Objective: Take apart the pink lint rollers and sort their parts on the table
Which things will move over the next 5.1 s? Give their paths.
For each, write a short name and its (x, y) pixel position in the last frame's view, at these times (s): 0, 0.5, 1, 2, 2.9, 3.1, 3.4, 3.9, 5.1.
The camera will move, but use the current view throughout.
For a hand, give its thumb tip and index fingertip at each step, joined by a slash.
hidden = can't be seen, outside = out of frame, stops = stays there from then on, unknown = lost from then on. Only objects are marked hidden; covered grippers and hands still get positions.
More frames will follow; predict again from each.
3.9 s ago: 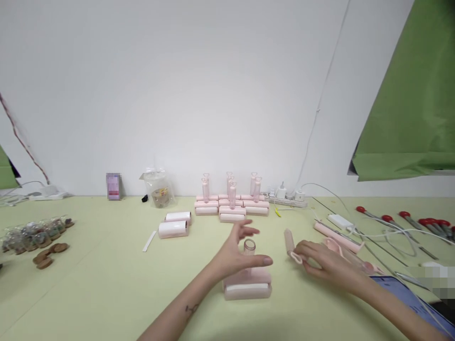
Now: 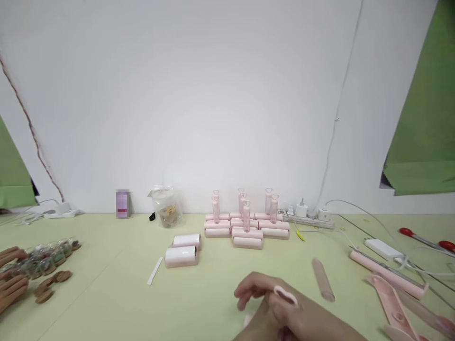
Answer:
pink lint roller: hidden hidden outside (277, 239) (281, 239) stops
pink cap with hanging loop: (286, 296) (284, 297) (283, 299) (277, 202) (282, 205) stops
white sticky roll: (181, 255) (181, 255) (181, 255) (182, 254) (276, 312) (280, 308) (287, 305) (293, 307) outside
translucent pink roller cover: (181, 262) (181, 262) (181, 262) (181, 263) (276, 314) (280, 309) (272, 305) (236, 276) (250, 286)
round pink roll end plug: hidden hidden hidden hidden hidden hidden hidden (273, 304) (262, 314)

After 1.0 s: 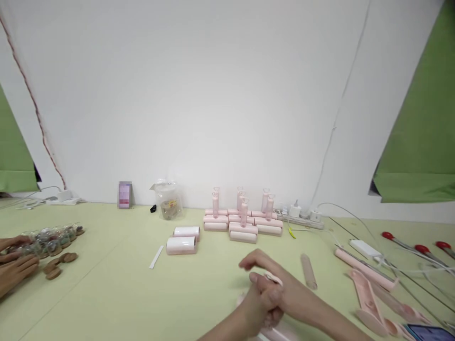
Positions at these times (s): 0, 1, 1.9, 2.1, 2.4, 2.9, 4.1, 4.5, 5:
pink lint roller: (276, 332) (271, 235) (275, 235) stops
pink cap with hanging loop: (274, 278) (274, 201) (278, 204) stops
white sticky roll: (181, 244) (183, 243) (266, 296) (270, 292) (277, 291) (281, 293) (276, 333) (277, 329) (250, 304)
translucent pink roller cover: (181, 251) (182, 251) (266, 296) (270, 292) (263, 288) (232, 263) (244, 269) stops
round pink roll end plug: hidden hidden hidden hidden hidden (264, 290) (254, 295) (259, 297) (246, 286)
left hand: (279, 290)/(265, 304) (182, 249)/(176, 239) (261, 259)/(253, 273) (261, 256)/(254, 272) (260, 251)/(250, 267) (224, 255)/(218, 246) (258, 302)/(257, 276) (268, 318)/(266, 287) (247, 304)/(252, 276)
right hand: (254, 279)/(248, 277) (276, 201)/(274, 198) (277, 268)/(251, 281) (273, 272)/(249, 284) (273, 273)/(255, 284) (276, 274)/(259, 274) (261, 302)/(258, 326) (262, 304)/(260, 338) (272, 293)/(254, 284)

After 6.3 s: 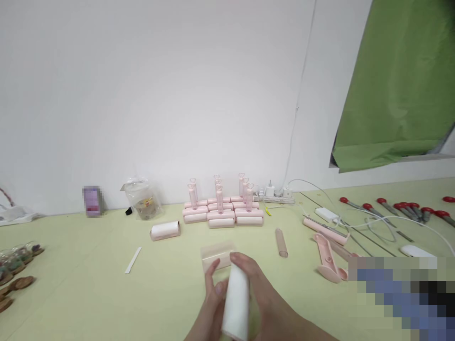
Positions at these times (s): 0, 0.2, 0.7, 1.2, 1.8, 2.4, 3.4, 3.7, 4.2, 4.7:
white sticky roll: (237, 301) (228, 309) (235, 312) (222, 283) (221, 282) (220, 292) (223, 306) (226, 311) (219, 277) (233, 274)
translucent pink roller cover: (218, 256) (218, 256) (218, 256) (218, 256) (218, 256) (218, 256) (218, 256) (218, 256) (229, 272) (239, 287)
pink roller frame: (326, 257) (326, 257) (325, 260) (272, 259) (233, 285) (235, 298) (228, 329) (234, 328) (229, 271) (232, 261)
left hand: (222, 278)/(220, 260) (232, 277)/(235, 276) (236, 286)/(240, 279) (224, 256)/(222, 253) (216, 259)/(217, 253) (241, 309)/(229, 260) outside/(235, 303) outside/(239, 300) (217, 267)/(208, 239) (227, 302)/(225, 267)
right hand: outside/(230, 264) (252, 288)/(248, 243) (318, 251)/(321, 253) (266, 238)/(265, 252) (229, 264)/(235, 278) (242, 294)/(244, 280) (249, 306)/(251, 306) (253, 314)/(255, 305) (231, 277)/(226, 258) (241, 265)/(230, 255)

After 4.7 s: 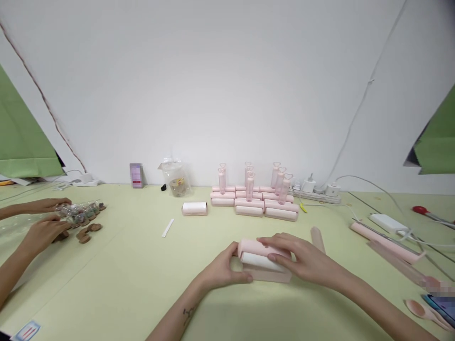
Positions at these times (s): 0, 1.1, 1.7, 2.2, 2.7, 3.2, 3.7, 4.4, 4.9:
white sticky roll: (262, 261) (268, 280) (267, 279) (267, 279) (266, 280) (266, 280) (266, 280) (267, 282) (265, 280)
translucent pink roller cover: (267, 275) (266, 285) (265, 284) (266, 284) (266, 284) (267, 284) (267, 285) (268, 289) (263, 284)
pink roller frame: (263, 248) (268, 266) (267, 266) (266, 266) (264, 267) (265, 266) (265, 267) (274, 272) (272, 270)
translucent pink handle tube: (317, 239) (312, 236) (271, 249) stops
pink cap with hanging loop: (419, 310) (419, 310) (419, 310) (419, 310) (419, 310) (419, 310) (419, 309) (276, 234) (271, 229)
left hand: (253, 285)/(251, 253) (252, 287)/(251, 256) (253, 287)/(250, 256) (253, 285)/(251, 255) (252, 286)/(251, 259) (249, 283)/(248, 253) (251, 284)/(250, 256) (277, 257)/(282, 254) (272, 258)/(273, 264)
right hand: (272, 254)/(259, 243) (316, 242)/(310, 240) (278, 251)/(271, 241) (270, 249)/(272, 245) (264, 248)/(272, 247) (380, 218)/(373, 220) (418, 302)/(416, 300) (279, 242)/(271, 234) (271, 234)/(256, 222)

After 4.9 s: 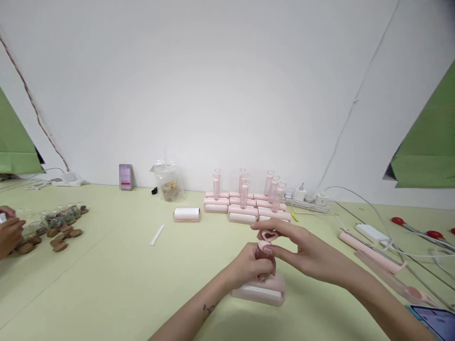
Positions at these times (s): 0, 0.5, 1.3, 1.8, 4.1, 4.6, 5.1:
white sticky roll: (258, 293) (259, 294) (265, 298) (268, 298) hidden (213, 216) (213, 216)
translucent pink roller cover: (257, 298) (258, 300) (263, 304) (267, 304) hidden (212, 220) (212, 220)
pink roller frame: (266, 282) (268, 285) (271, 287) (272, 288) hidden (213, 210) (213, 210)
translucent pink handle tube: (264, 258) (264, 265) (266, 262) hidden hidden hidden (214, 195)
pink cap with hanging loop: (267, 240) (269, 238) (269, 234) (267, 238) hidden hidden (214, 182)
white sticky roll: (187, 213) (187, 213) (187, 213) (187, 213) (187, 213) (187, 213) (211, 241)
translucent pink roller cover: (187, 219) (187, 219) (187, 219) (187, 219) (187, 219) (187, 219) (212, 253)
left hand: (266, 269)/(267, 276) (267, 271)/(267, 276) (272, 235)/(274, 250) unknown
right hand: (267, 245)/(251, 231) (250, 243)/(237, 234) (247, 239)/(236, 252) (251, 253)/(243, 257) unknown

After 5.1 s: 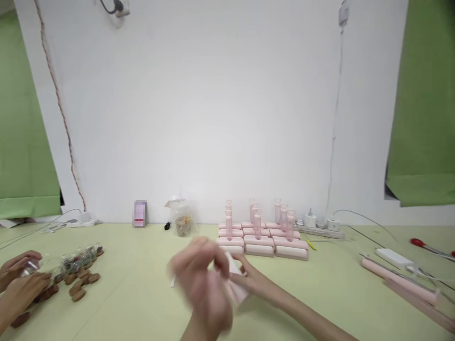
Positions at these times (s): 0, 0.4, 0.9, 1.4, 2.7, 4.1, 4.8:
white sticky roll: (233, 278) (279, 303) (283, 304) (288, 298) outside outside outside
translucent pink roller cover: (236, 292) (279, 308) (272, 303) (245, 255) (286, 286) stops
round pink roll end plug: hidden hidden (283, 325) (291, 317) (269, 294) (279, 314) outside
left hand: (212, 245)/(215, 234) (288, 283)/(269, 257) (272, 270)/(264, 256) (240, 243)/(234, 228) (275, 297)/(273, 286) outside/(290, 296) outside
right hand: (230, 273)/(229, 259) (282, 283)/(272, 290) (280, 281)/(272, 292) (287, 279)/(271, 276) (297, 324)/outside (318, 298)/(291, 291) outside/(302, 288)

